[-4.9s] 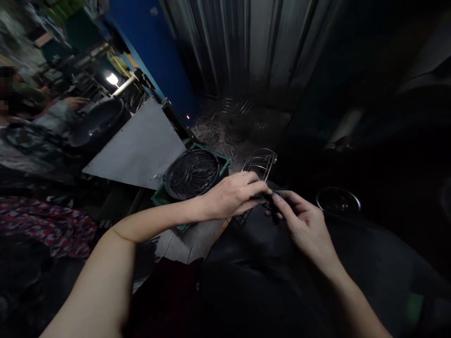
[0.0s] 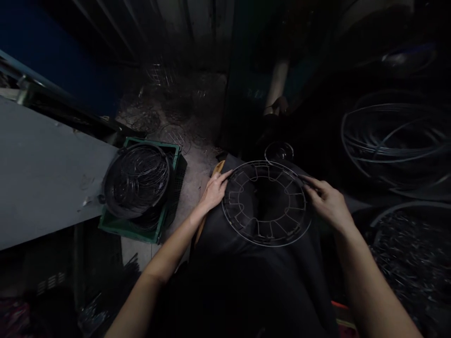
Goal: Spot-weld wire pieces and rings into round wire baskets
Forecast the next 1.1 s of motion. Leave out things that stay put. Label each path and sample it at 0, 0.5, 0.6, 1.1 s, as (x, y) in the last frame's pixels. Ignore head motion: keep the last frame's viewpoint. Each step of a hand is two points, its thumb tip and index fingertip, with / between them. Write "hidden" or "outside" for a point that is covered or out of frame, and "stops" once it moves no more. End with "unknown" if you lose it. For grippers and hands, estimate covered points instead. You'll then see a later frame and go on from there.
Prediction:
right hand: (305, 186)/(299, 177) (302, 189)/(296, 178) (302, 190)/(295, 177) (312, 214)/(309, 198)

